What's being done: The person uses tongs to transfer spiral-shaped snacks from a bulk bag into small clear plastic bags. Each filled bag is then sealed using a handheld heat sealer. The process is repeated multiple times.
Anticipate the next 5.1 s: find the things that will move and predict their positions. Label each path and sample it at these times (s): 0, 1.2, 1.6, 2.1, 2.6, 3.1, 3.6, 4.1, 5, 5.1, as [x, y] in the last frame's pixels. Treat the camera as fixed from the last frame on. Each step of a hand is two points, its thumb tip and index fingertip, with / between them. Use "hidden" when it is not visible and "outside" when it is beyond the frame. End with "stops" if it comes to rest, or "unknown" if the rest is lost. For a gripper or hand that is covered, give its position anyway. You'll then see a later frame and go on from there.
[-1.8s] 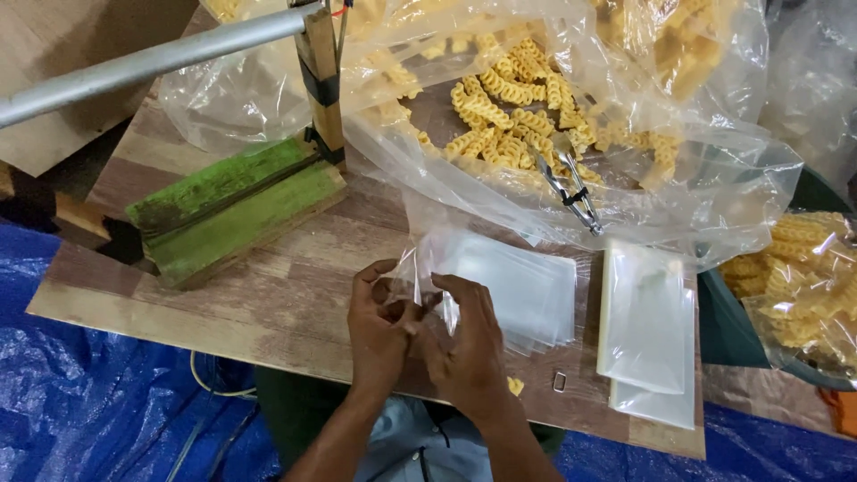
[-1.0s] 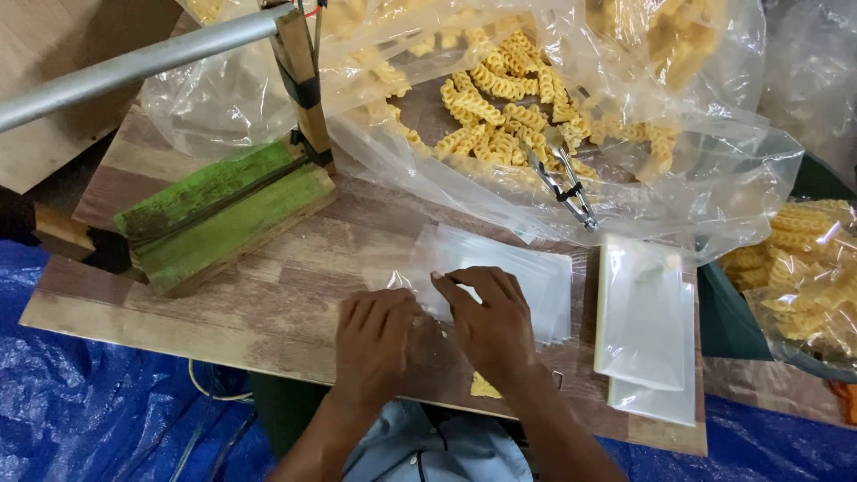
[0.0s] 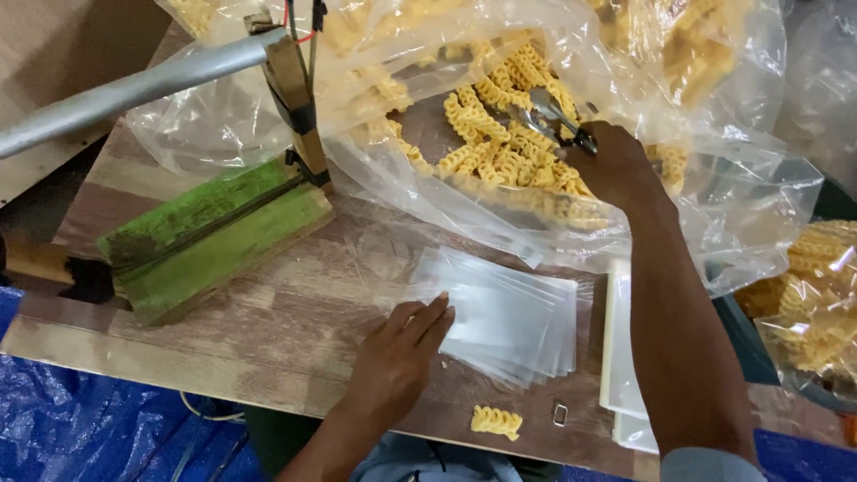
small clear plastic bag: [402, 274] [404, 269] [409, 273] [407, 280] [423, 287] [424, 285] [422, 278] [425, 284] [410, 275] [411, 277]
metal tongs: [562, 127] [599, 158] [639, 191] [649, 230] [608, 396] [557, 372] [531, 356] [510, 356] [600, 180] [614, 194]
curved yellow spiral snack: hidden hidden hidden [596, 200] [491, 344] [484, 336] [466, 314] [434, 269] [406, 269] [406, 269]
left hand: [424, 344]/[449, 312] [434, 331]/[458, 304] [438, 329]/[460, 305] [436, 325]/[458, 295] [440, 314]/[454, 281] [437, 319]/[465, 285] [427, 309]/[440, 261] [458, 339]/[494, 307] [440, 327]/[464, 299] [441, 325]/[464, 299]
right hand: [561, 149]/[578, 157] [611, 179]/[620, 184] [647, 206]/[653, 190] [672, 256]/[670, 231] [639, 420]/[623, 374] [586, 394]/[571, 368] [553, 384]/[550, 352] [508, 369]/[522, 333] [603, 194]/[612, 190] [616, 209]/[627, 197]

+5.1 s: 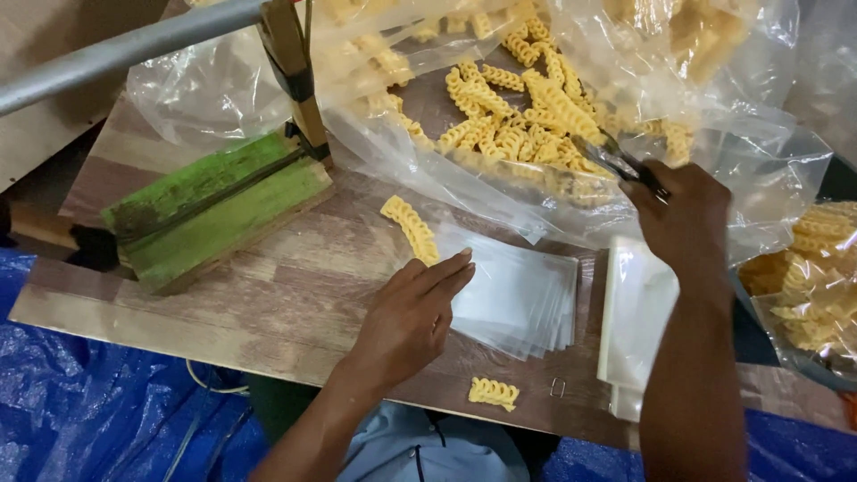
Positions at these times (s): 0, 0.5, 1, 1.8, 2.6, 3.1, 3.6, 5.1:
small clear plastic bag: [415, 246] [418, 250] [417, 246] [426, 257] [413, 269] [395, 259] [391, 257] [412, 251]
metal tongs: [623, 165] [619, 375] [590, 398] [555, 385] [511, 306] [540, 331] [508, 330] [624, 201]
curved yellow spiral snack: [412, 229] [412, 229] [412, 229] [412, 229] [409, 250] [370, 241] [363, 237] [396, 242]
long yellow spiral snack: [561, 107] [526, 318] [492, 327] [494, 332] [446, 255] [440, 267] [444, 263] [422, 237]
left hand: [445, 295]/[469, 269] [449, 293]/[473, 255] [439, 301]/[464, 261] [454, 314]/[488, 288] [475, 329]/[500, 296] [428, 299]/[443, 258] [418, 292]/[435, 252] [449, 310]/[472, 267]
right hand: [624, 182]/[636, 170] [652, 417]/[639, 370] [601, 423]/[595, 382] [574, 415]/[571, 382] [514, 338]/[532, 298] [558, 375]/[563, 324] [512, 367]/[527, 328] [635, 229]/[645, 216]

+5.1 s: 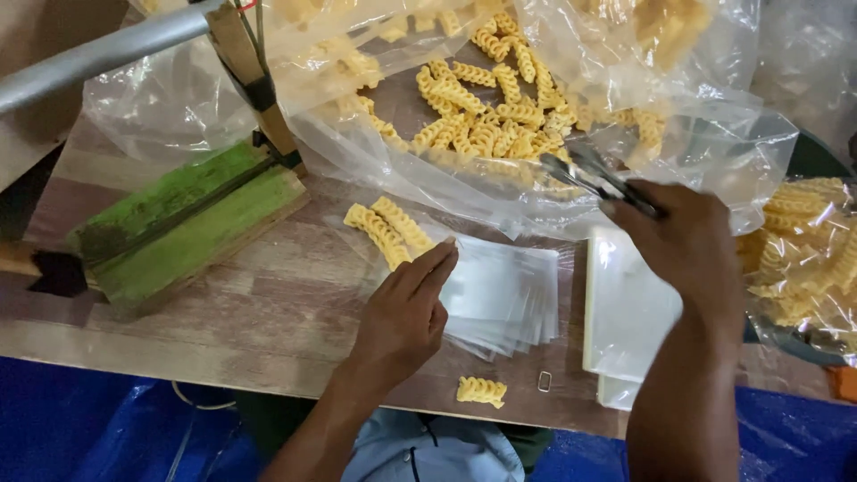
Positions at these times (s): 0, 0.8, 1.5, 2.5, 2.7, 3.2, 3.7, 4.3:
small clear plastic bag: [394, 241] [394, 236] [387, 237] [427, 195] [417, 173] [417, 167] [436, 163] [438, 184]
metal tongs: [599, 179] [487, 79] [451, 65] [547, 127] [517, 152] [534, 131] [544, 154] [597, 229]
yellow spiral snack: hidden [439, 80] [439, 80] [520, 52] [472, 97] [449, 106] [454, 112] [502, 220]
left hand: [434, 297]/[454, 253] [435, 302]/[455, 258] [428, 308]/[453, 264] [417, 190]/[435, 140] [395, 168]/[415, 117] [397, 166]/[423, 116] [422, 163]/[439, 118] [440, 198]/[450, 128]
right hand: [610, 206]/[620, 193] [494, 96]/[514, 97] [462, 71]/[487, 75] [556, 166]/[572, 120] [531, 185]/[548, 138] [544, 169]/[554, 100] [575, 195]/[579, 143] [650, 258]/[623, 228]

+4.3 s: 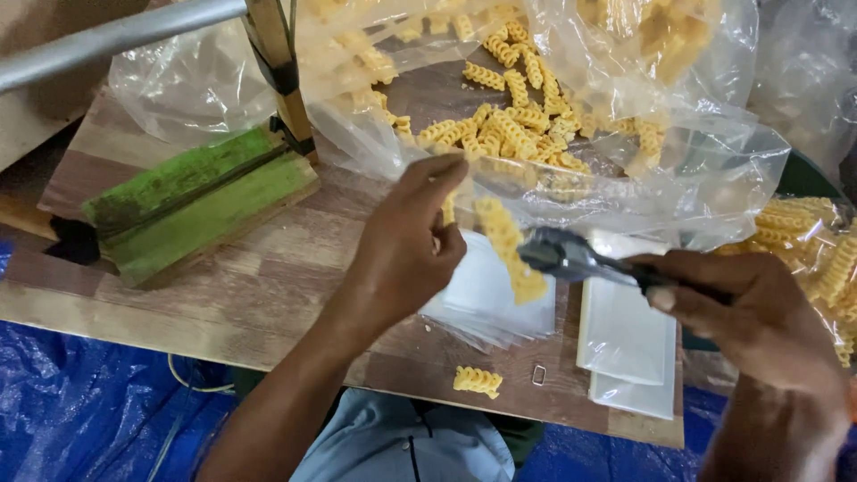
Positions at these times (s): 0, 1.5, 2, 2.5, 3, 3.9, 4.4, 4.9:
small clear plastic bag: [450, 214] [423, 227] [433, 238] [433, 247] [442, 235] [423, 227] [418, 230] [418, 220]
metal tongs: [603, 265] [598, 415] [630, 331] [496, 251] [559, 284] [579, 280] [510, 288] [555, 211]
yellow spiral snack: [509, 249] [560, 384] [586, 301] [467, 215] [468, 222] [434, 212] [425, 197] [418, 191]
left hand: [451, 229]/[464, 161] [467, 275]/[492, 230] [461, 265]/[489, 213] [432, 235]/[464, 186] [424, 221]/[452, 174] [402, 210]/[422, 153] [399, 206]/[432, 160] [396, 197]/[419, 146]
right hand: [653, 298]/[628, 266] [599, 441]/[613, 414] [646, 377]/[669, 336] [503, 283]/[523, 237] [576, 334]/[599, 268] [591, 333]/[620, 270] [517, 312]/[495, 265] [571, 262]/[576, 226]

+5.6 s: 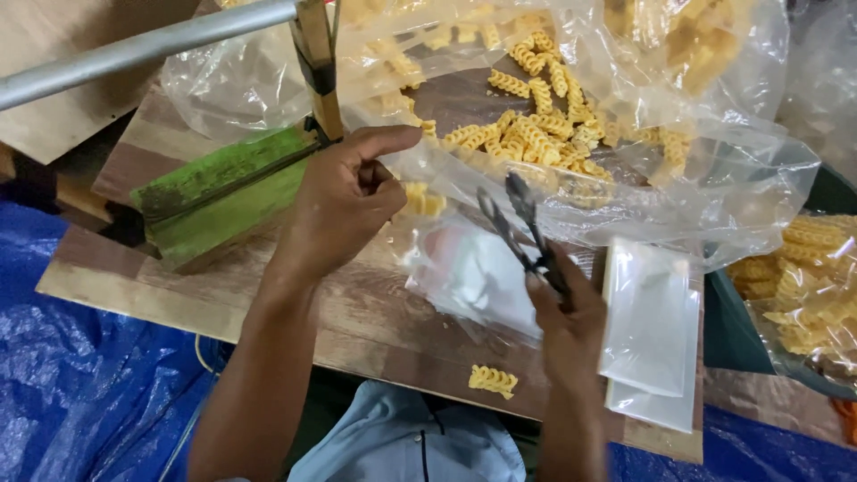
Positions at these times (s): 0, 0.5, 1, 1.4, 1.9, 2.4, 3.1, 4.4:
small clear plastic bag: [418, 201] [436, 232] [442, 216] [449, 207] [441, 208] [451, 224] [465, 253] [461, 257]
metal tongs: [526, 238] [515, 329] [539, 280] [593, 221] [528, 234] [537, 238] [535, 213] [535, 213]
left hand: [400, 190]/[418, 136] [423, 225]/[460, 185] [422, 224]/[461, 183] [422, 209]/[455, 157] [434, 199]/[461, 142] [429, 203]/[460, 156] [422, 224]/[451, 174] [451, 212]/[456, 212]
right hand: [530, 280]/[549, 243] [528, 348]/[504, 300] [543, 304]/[535, 254] [596, 266]/[610, 231] [524, 276]/[547, 240] [551, 272]/[603, 231] [517, 222]/[517, 222] [492, 245]/[491, 233]

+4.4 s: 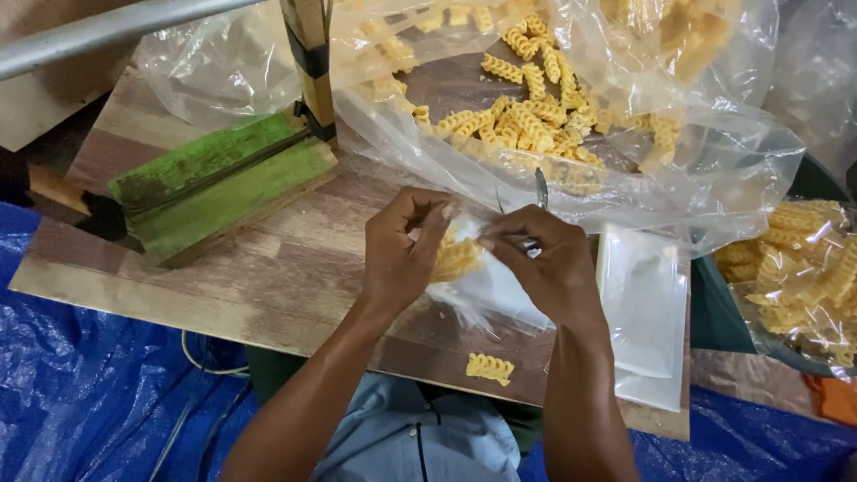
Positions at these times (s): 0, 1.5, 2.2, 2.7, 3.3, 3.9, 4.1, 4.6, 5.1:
small clear plastic bag: [455, 252] [432, 250] [399, 235] [376, 221] [325, 203] [251, 172] [253, 143] [283, 188] [253, 173]
left hand: [445, 205]/[450, 205] [403, 203]/[406, 204] [354, 191]/[376, 189] [329, 204]/[336, 173] [272, 181]/[276, 167] [150, 121]/[172, 138] [96, 121]/[125, 128] [202, 165]/[186, 120] [156, 131]/[171, 144]
right hand: [487, 239]/[485, 227] [473, 215]/[475, 218] [469, 185]/[474, 199] [426, 203]/[423, 167] [380, 170]/[368, 142] [301, 97]/[307, 100] [325, 60]/[321, 65] [327, 117]/[326, 117] [306, 97]/[308, 98]

